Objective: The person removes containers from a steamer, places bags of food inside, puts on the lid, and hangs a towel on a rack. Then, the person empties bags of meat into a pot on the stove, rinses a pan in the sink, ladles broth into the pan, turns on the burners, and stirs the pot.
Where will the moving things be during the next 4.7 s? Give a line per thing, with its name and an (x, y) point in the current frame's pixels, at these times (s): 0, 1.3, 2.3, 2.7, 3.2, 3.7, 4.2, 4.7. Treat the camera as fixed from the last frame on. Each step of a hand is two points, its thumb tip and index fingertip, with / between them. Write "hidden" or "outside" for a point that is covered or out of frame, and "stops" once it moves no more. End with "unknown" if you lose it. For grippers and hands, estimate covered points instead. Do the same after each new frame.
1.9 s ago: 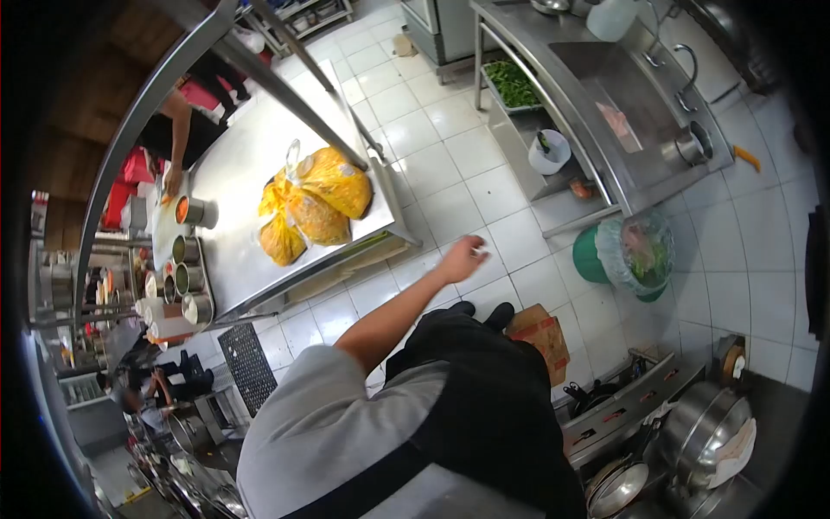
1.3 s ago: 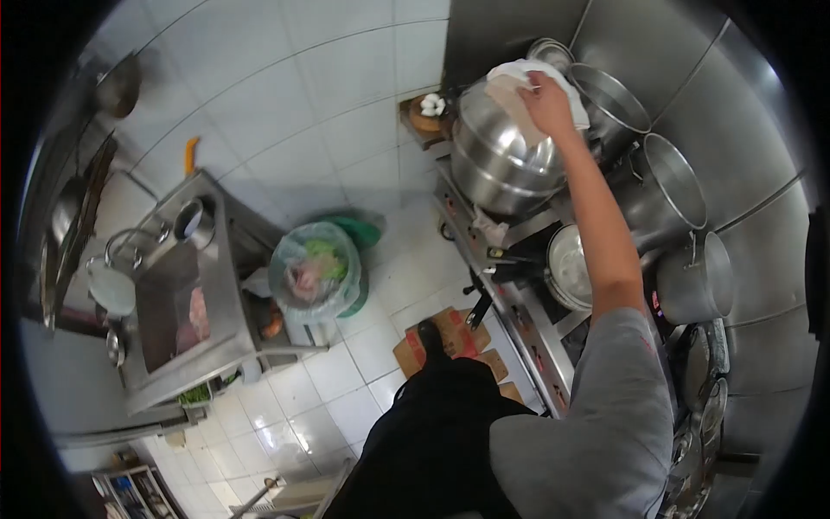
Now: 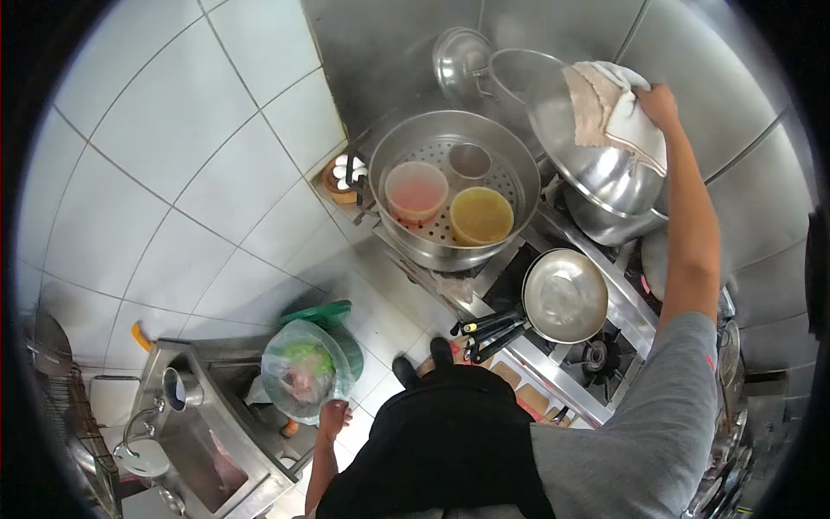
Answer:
domed steel steamer lid: (594, 140) (628, 135) stops
white and beige towel: (616, 110) (644, 113) stops
plastic tub of red sauce: (416, 192) (418, 186) (545, 504) outside outside outside stops
left hand: (345, 401)/(348, 403) (410, 160)/(408, 163) (570, 478)/(568, 474) outside outside outside outside (521, 512)/(514, 512)
right hand: (634, 85)/(646, 91) (431, 204)/(434, 211) outside/(524, 517) outside outside outside outside outside

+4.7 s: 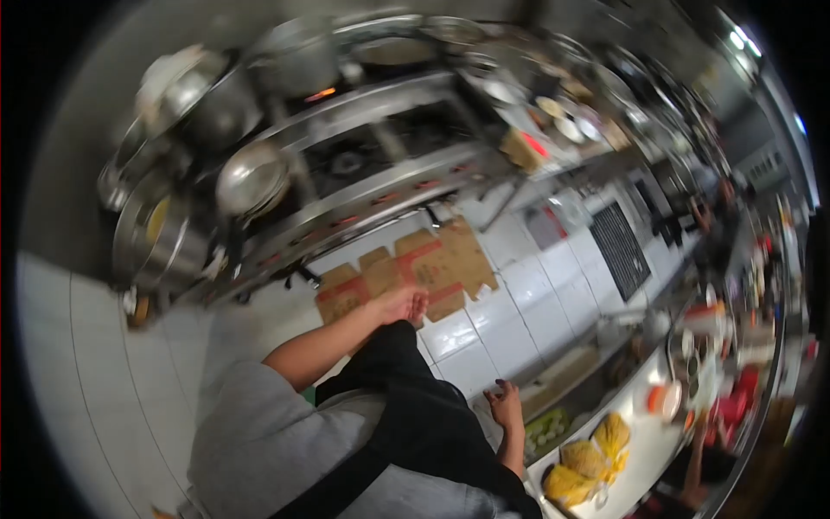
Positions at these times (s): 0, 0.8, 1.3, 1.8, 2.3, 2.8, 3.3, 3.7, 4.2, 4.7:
plastic tub of yellow sauce: (158, 221) (162, 223) (163, 224) (153, 192) (317, 174) (601, 331) (662, 403) (680, 406) stops
left hand: (426, 291)/(424, 299) (153, 239)/(155, 239) (149, 236)/(152, 239) (134, 196)/(138, 201) (288, 156)/(288, 165) (605, 300)/(596, 300) (676, 385)/(670, 379) (694, 392)/(689, 386) (559, 289)/(551, 295) (374, 353)/(373, 351)
right hand: (486, 392)/(498, 382) (164, 200)/(165, 197) (170, 201)/(173, 199) (163, 167)/(170, 169) (348, 153)/(354, 166) (623, 342)/(614, 353) (668, 419)/(662, 426) (683, 422)/(676, 426) (644, 469)/(633, 461) (602, 462)/(593, 432)

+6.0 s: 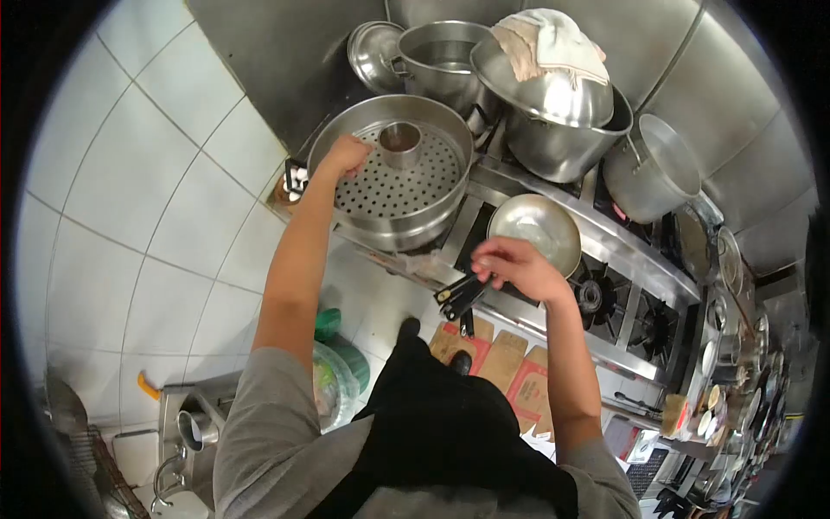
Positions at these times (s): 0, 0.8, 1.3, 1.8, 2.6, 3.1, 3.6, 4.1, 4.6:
steel cup of brown sauce: (399, 143) (403, 137) (553, 258) (603, 504) outside outside outside stops
left hand: (373, 146)/(367, 155) (387, 128)/(377, 137) (571, 239)/(550, 244) (624, 507)/(612, 498) outside (578, 518)/(580, 511) (584, 512)/(582, 507) (571, 450)/(567, 445) (567, 446)/(562, 439)
right hand: (487, 259)/(479, 257) (420, 125)/(425, 135) (581, 289)/(584, 294) outside outside outside outside outside outside

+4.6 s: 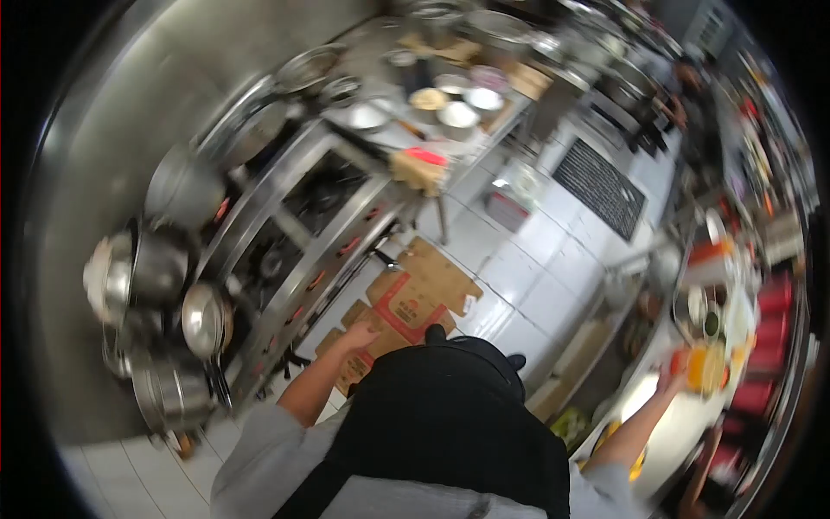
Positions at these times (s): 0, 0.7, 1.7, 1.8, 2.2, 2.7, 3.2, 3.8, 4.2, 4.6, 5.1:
yellow food bag with clear knot: (573, 507) (573, 507) (573, 507) (573, 507) (573, 507) (575, 502) (486, 509) (308, 454) (304, 474) (283, 461) (169, 409)
pale yellow food bag: (583, 481) (583, 481) (583, 481) (583, 481) (583, 481) (592, 474) (591, 475) outside (378, 514) (446, 491) (369, 509)
bright yellow food bag: (615, 447) (615, 447) (615, 447) (615, 447) (615, 447) (627, 460) (619, 474) outside outside (466, 508) outside
left hand: (378, 333)/(371, 336) (355, 375)/(358, 382) (508, 485)/(507, 478) (564, 498)/(568, 489) (587, 487)/(607, 479) (605, 468)/(626, 469) (610, 469)/(615, 473) outside outside (456, 503)/(465, 506) outside
right hand: (688, 361)/(683, 351) (461, 274)/(466, 275) (310, 377)/(315, 375) (313, 400)/(317, 397) (443, 486)/(447, 483) (593, 495)/(595, 497) outside (291, 489)/(293, 490) (290, 504)/(296, 502) (265, 500)/(268, 495) (135, 435)/(141, 434)

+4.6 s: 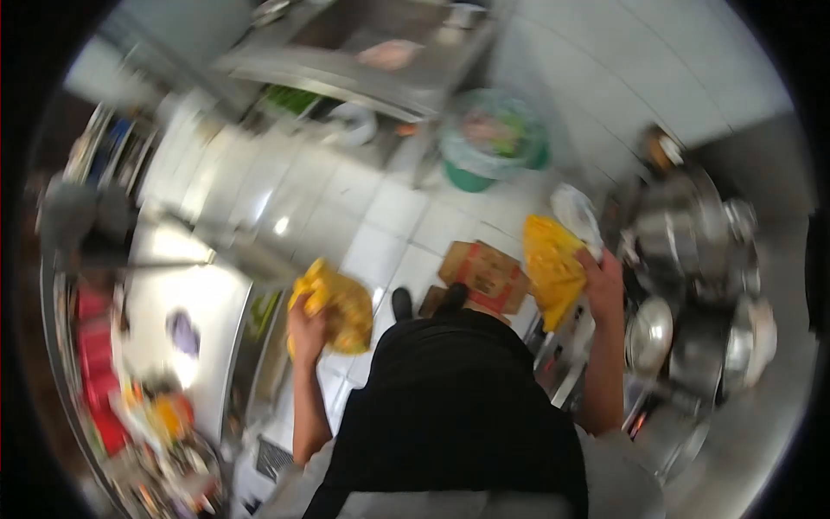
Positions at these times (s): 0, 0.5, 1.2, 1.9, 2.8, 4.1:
yellow food bag with clear knot: (554, 266) (693, 275) (669, 217) (650, 219) (650, 219) (663, 209)
pale yellow food bag: (344, 318) (442, 269) (705, 199) (728, 241) (697, 248) (687, 241)
bright yellow food bag: (311, 288) (409, 226) (688, 155) (718, 214) (725, 222) (698, 236)
left hand: (325, 305)/(314, 292) (404, 249)/(404, 234) (690, 166)/(689, 155) (741, 237)/(740, 236) (738, 229)/(737, 230) (690, 212)/(689, 212)
right hand: (580, 250)/(575, 245) (741, 265)/(733, 259) (688, 216)/(690, 213) (723, 244)/(732, 254) (688, 242)/(686, 244) (701, 238)/(702, 231)

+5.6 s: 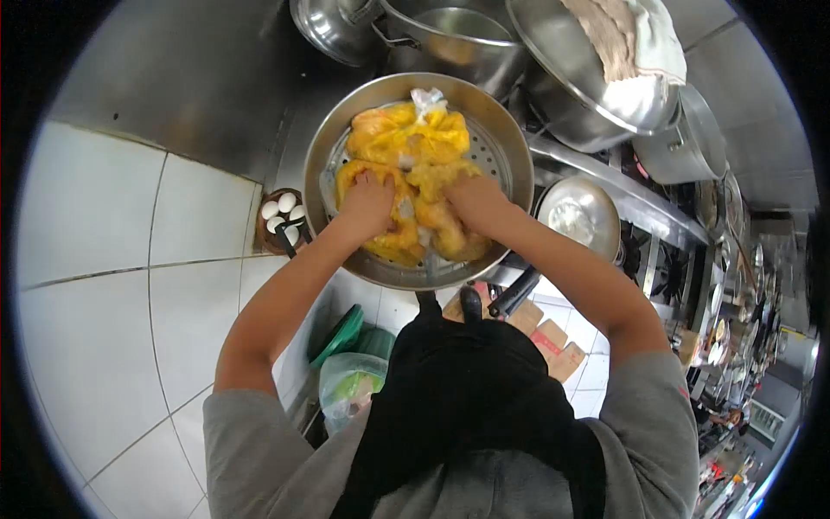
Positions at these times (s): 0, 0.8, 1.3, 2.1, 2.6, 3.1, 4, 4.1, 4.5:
domed steel steamer lid: (597, 62) (597, 62) (610, 62) (457, 193) (428, 190) (428, 189) (428, 186) (429, 186) (422, 184)
white and beige towel: (629, 36) (629, 36) (646, 45) (477, 163) (441, 166) (456, 198) (438, 152) stops
pale yellow food bag: (449, 208) (482, 205) hidden hidden hidden hidden hidden hidden hidden
left hand: (388, 224)/(387, 180) (445, 212)/(446, 198) (638, 2)/(646, 3) (462, 95)/(468, 49) (426, 119)/(434, 88) (449, 167)/(462, 138) (420, 107)/(432, 75) (422, 107)/(432, 74) (427, 110)/(442, 89)
right hand: (463, 214)/(456, 199) (538, 239)/(525, 213) (607, 323)/(602, 304) (613, 353)/(617, 330) (581, 392)/(584, 377) (550, 389)/(550, 379) stops

